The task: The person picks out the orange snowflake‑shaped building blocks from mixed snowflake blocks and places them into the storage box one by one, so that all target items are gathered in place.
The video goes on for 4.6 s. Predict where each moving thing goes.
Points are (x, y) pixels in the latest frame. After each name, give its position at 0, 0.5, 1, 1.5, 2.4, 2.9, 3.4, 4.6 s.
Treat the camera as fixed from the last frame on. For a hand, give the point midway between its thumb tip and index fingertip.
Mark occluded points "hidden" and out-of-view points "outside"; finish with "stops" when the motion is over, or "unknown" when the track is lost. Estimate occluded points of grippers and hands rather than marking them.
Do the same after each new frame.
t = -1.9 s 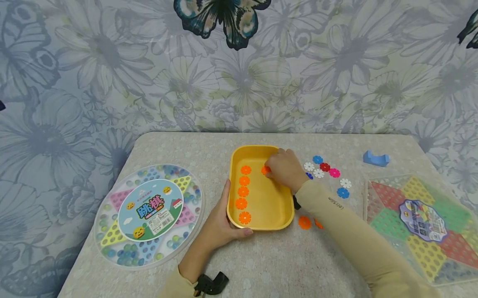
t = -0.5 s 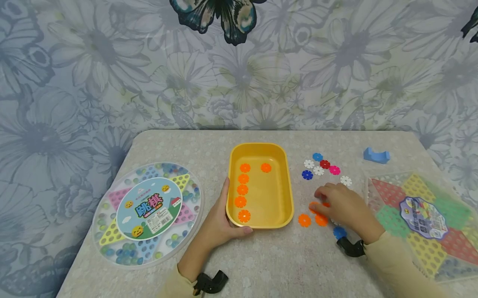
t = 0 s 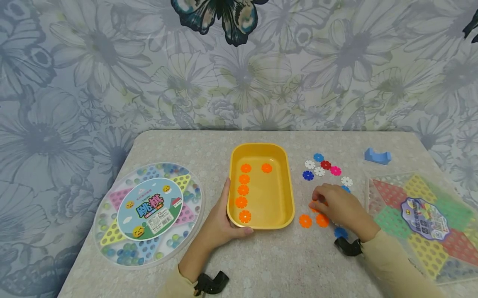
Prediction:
orange snowflake block: (314, 206) (315, 203) (313, 202) (311, 196) (267, 174) (265, 178) stops
right hand: (307, 204) (307, 205) (304, 205) (303, 199) (260, 176) (258, 182) (257, 183) (295, 217)

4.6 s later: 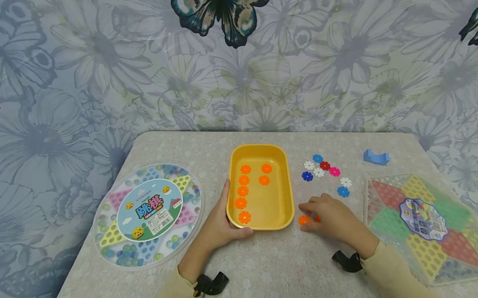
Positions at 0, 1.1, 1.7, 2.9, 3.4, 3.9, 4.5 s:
orange snowflake block: (304, 221) (305, 220) (306, 192) (261, 190) stops
right hand: (294, 218) (295, 223) (298, 194) (253, 194) (254, 197) (255, 188) (303, 191)

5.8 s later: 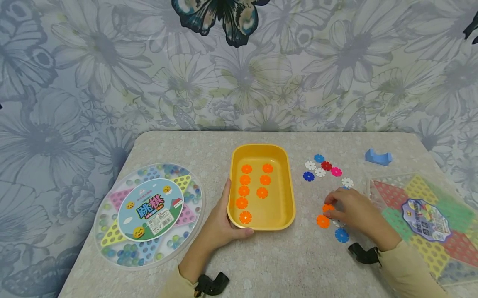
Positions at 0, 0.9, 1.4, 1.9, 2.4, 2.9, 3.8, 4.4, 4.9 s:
orange snowflake block: (329, 208) (326, 203) (326, 204) (320, 203) (320, 204) (321, 204) (280, 193) (267, 207) (267, 206)
right hand: (319, 211) (317, 205) (317, 206) (313, 206) (311, 207) (312, 207) (271, 196) (261, 214) (264, 212)

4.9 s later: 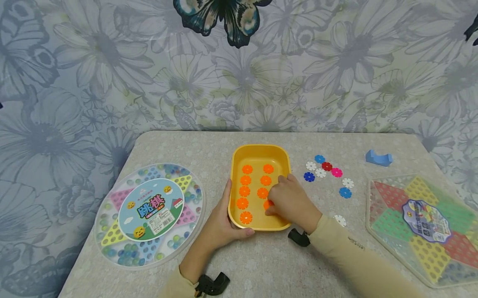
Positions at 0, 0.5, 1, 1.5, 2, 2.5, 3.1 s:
orange snowflake block: (323, 223) (323, 223) (323, 223) (323, 220) (321, 221) (319, 224) (283, 205)
right hand: (264, 212) (264, 200) (304, 212) (312, 223) (313, 223) (309, 226) (275, 209)

